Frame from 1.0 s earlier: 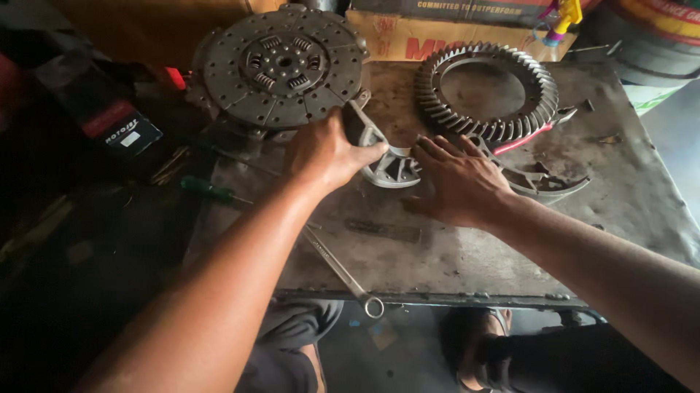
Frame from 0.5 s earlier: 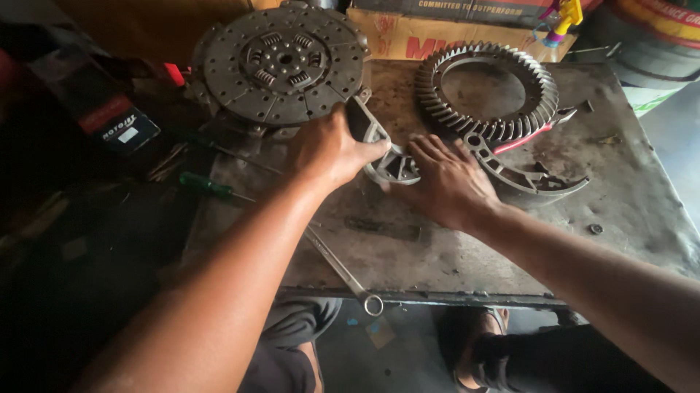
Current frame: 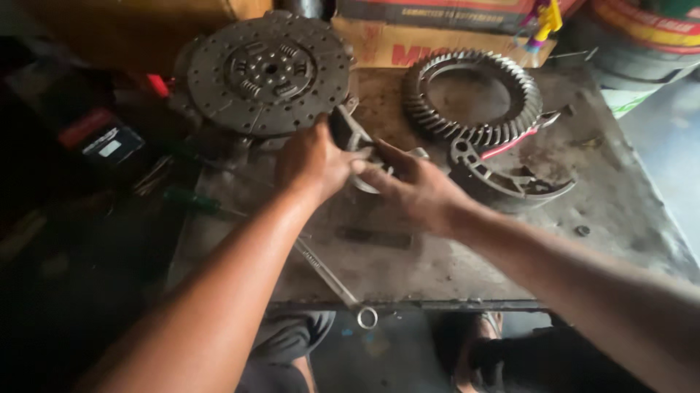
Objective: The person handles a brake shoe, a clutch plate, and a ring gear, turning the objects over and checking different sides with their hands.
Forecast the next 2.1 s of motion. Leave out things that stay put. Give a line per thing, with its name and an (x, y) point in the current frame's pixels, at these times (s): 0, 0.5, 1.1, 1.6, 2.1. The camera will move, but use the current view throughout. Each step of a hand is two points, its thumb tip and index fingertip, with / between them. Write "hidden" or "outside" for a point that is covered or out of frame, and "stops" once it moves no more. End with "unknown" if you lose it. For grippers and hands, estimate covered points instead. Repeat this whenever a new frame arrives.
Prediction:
right hand: (363, 175)/(382, 144) (357, 177)/(370, 135) (376, 210)/(379, 159) (377, 168)/(379, 144) (381, 177)/(374, 135)

